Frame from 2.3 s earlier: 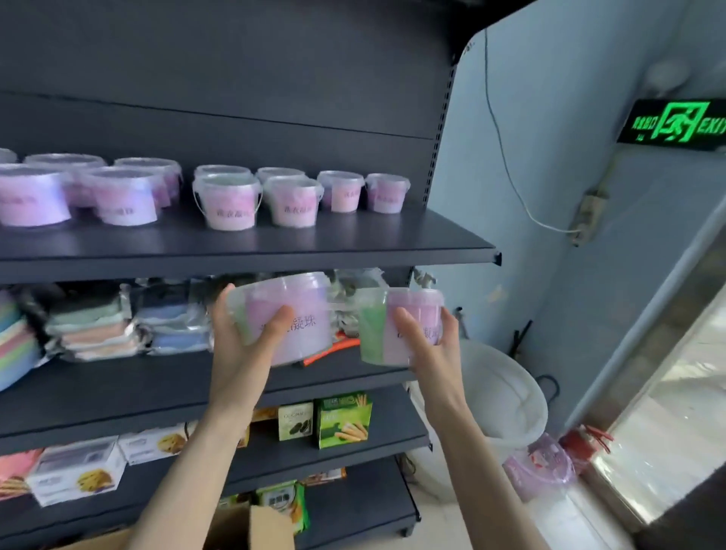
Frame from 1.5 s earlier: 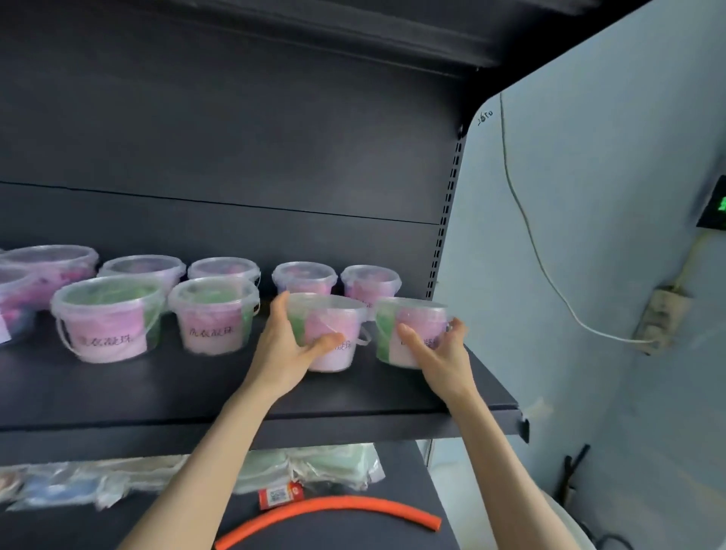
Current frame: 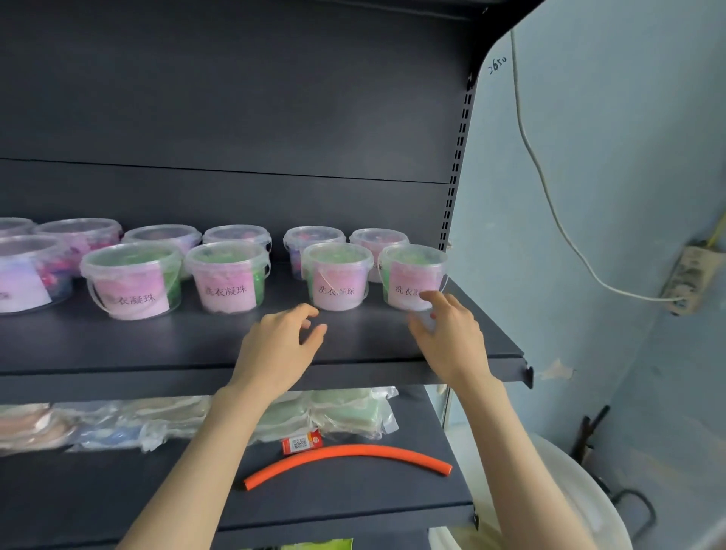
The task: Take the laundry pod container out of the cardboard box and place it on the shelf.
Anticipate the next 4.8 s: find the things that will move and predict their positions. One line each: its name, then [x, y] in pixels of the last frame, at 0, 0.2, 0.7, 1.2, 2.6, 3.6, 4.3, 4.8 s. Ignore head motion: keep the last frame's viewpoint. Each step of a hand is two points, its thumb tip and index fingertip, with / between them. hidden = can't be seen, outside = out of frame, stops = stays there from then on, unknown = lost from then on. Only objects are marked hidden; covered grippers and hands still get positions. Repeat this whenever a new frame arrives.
left hand: [322, 319]/[316, 303] [291, 365]/[291, 353] outside unknown
right hand: [414, 313]/[421, 291] [396, 353]/[395, 347] outside outside outside outside outside outside

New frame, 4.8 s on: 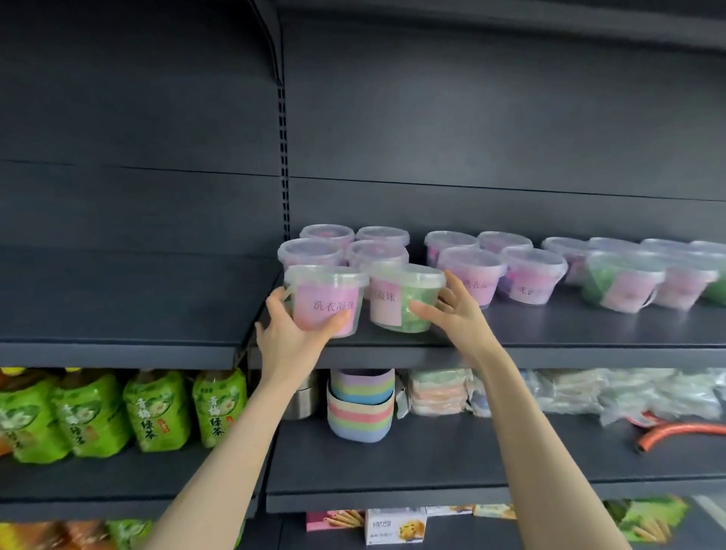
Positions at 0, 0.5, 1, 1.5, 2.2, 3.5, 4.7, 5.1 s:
left hand: [346, 312]/[291, 283] [337, 322]/[284, 292] [354, 316]/[278, 280] [349, 316]/[287, 290] [380, 392]/[375, 380] outside outside outside
right hand: [410, 308]/[432, 272] [406, 315]/[464, 270] [390, 317]/[453, 272] [390, 318]/[448, 275] [463, 385]/[460, 382] outside outside outside

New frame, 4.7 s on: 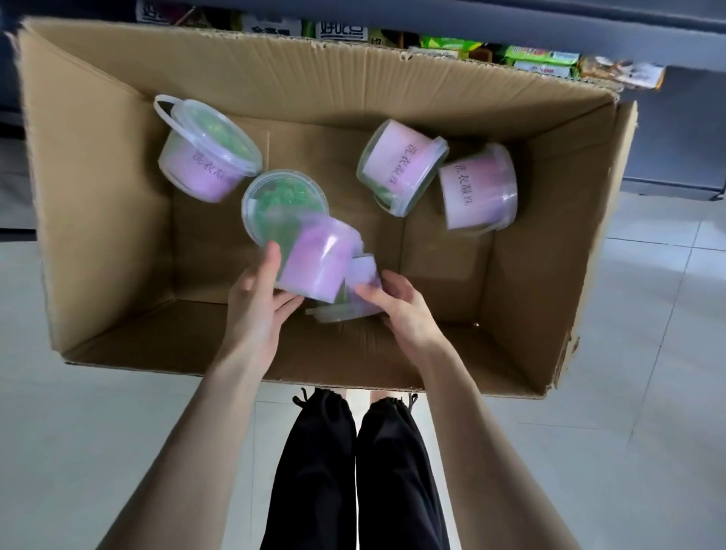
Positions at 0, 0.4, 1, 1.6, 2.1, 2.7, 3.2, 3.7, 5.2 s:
pink-labelled tub of green pods: [311, 255] [264, 248] hidden hidden hidden hidden hidden hidden hidden
pink-labelled tub of green pods: [349, 290] [350, 290] outside hidden hidden hidden hidden hidden hidden
left hand: [277, 242]/[285, 246] [234, 247]/[252, 250] unknown
right hand: [352, 288]/[376, 276] [335, 277]/[366, 279] unknown

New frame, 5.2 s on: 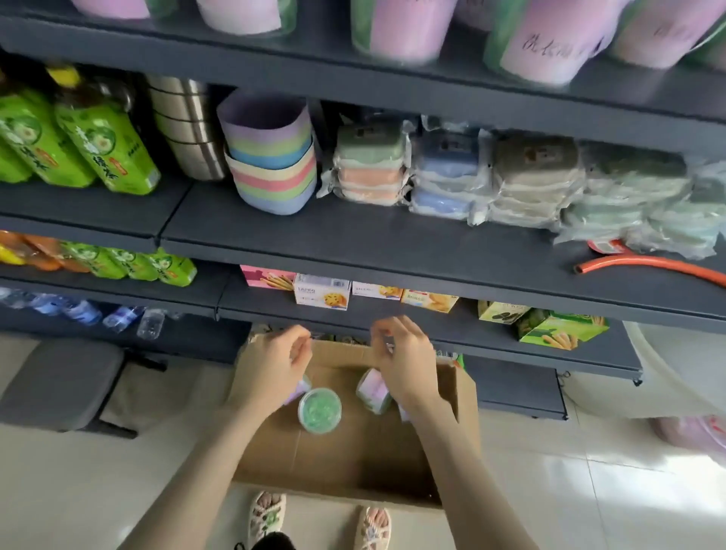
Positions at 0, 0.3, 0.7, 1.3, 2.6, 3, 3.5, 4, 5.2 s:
pink-labelled tub of green pods: [297, 390] [297, 390] [297, 390] [287, 386] [291, 406] [405, 476] outside outside outside
pink-labelled tub of green pods: [320, 411] [320, 411] [320, 411] [320, 403] [344, 421] [504, 528] outside outside outside
left hand: [308, 339]/[308, 339] [270, 405]/[273, 402] [276, 399]/[263, 382] [294, 390]/[273, 377] [298, 420]/[267, 393] [429, 523]/[370, 456] outside/[699, 439] outside [725, 78]/[667, 24]
right hand: [376, 331]/[373, 326] [323, 393]/[324, 392] [309, 417]/[325, 405] [305, 406]/[336, 396] [332, 420]/[360, 416] outside/[520, 504] outside outside outside

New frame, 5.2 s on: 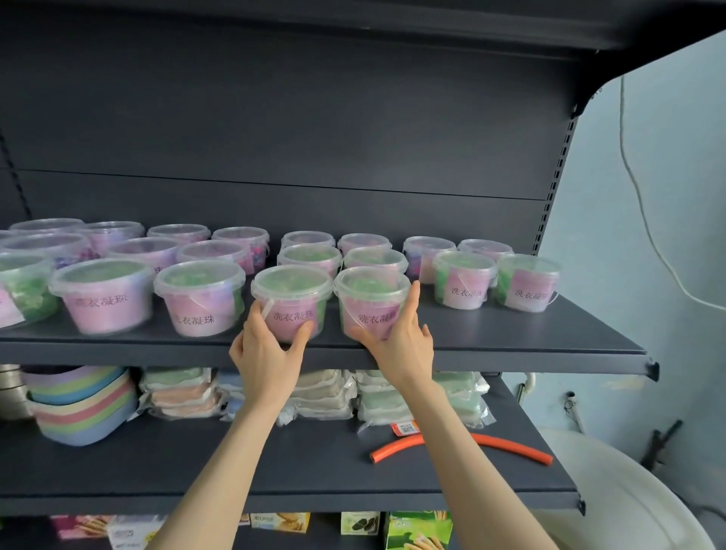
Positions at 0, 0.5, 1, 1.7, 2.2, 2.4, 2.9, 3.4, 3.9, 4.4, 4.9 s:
left hand: [306, 322]/[259, 300] [296, 352]/[254, 322] [223, 523]/[225, 507] outside outside outside outside outside outside outside outside/[272, 542]
right hand: [348, 322]/[415, 277] [362, 347]/[404, 309] [309, 501]/[310, 495] outside outside outside outside outside outside outside outside

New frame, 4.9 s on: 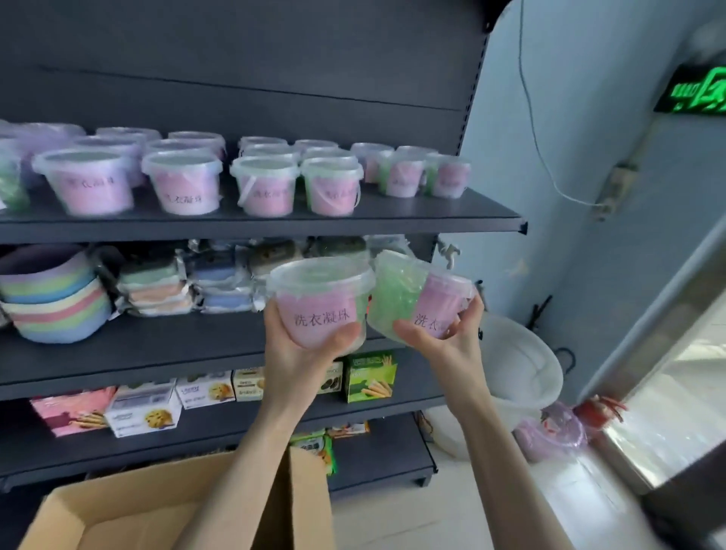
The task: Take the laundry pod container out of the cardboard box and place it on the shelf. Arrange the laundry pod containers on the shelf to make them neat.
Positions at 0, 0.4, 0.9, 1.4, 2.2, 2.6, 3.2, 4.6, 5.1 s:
pink-labelled tub of green pods: [321, 303] [417, 212] [414, 181] [405, 186] [405, 186] [405, 186] [405, 186] hidden hidden
pink-labelled tub of green pods: [420, 301] [488, 213] [466, 184] [458, 186] [454, 186] [454, 186] [454, 186] hidden hidden
tub of pink and purple pods: [54, 136] [54, 136] [54, 136] [54, 136] [54, 136] [54, 136] [54, 136] [40, 131] [47, 133]
left hand: [358, 333]/[304, 286] [443, 232]/[397, 202] [438, 198]/[389, 174] [424, 203]/[380, 181] [407, 229]/[388, 214] [362, 223]/[353, 217] outside outside outside
right hand: [394, 328]/[444, 278] [468, 234]/[523, 191] [453, 200]/[488, 162] [451, 199]/[485, 166] [457, 226]/[465, 205] [408, 209]/[407, 199] [95, 247]/[107, 233] outside/[26, 129] [0, 123]/[26, 125]

